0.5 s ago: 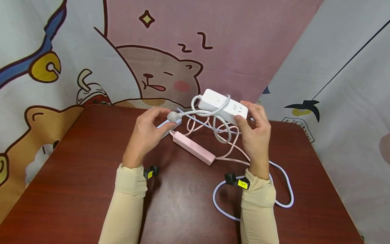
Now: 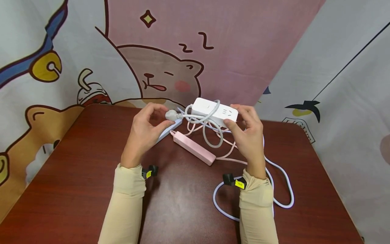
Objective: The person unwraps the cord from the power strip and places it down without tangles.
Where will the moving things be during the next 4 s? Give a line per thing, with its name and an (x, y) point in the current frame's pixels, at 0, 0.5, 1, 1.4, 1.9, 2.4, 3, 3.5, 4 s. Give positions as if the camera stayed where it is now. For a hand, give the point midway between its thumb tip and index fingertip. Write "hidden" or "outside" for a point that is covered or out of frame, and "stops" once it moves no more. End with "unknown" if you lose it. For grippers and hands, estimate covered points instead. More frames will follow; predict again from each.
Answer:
white power strip with cord: (215, 112) (205, 115) (205, 112) (204, 112) (204, 112) (204, 114) (206, 117) stops
left hand: (175, 116) (179, 119) (186, 119) (184, 116) (181, 117) (181, 116) (183, 122) (182, 119) (185, 123)
right hand: (232, 113) (222, 116) (221, 114) (220, 114) (220, 113) (221, 114) (222, 116) stops

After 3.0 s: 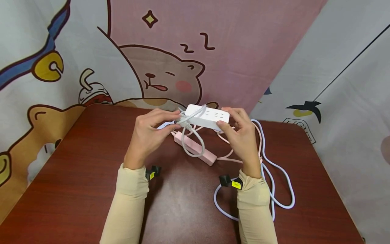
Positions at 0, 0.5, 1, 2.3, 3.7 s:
white power strip with cord: (207, 117) (207, 117) (207, 117) (219, 127) (237, 121)
left hand: (184, 122) (184, 118) (187, 122) (176, 118) (167, 116)
right hand: (223, 116) (224, 116) (224, 117) (237, 123) (254, 117)

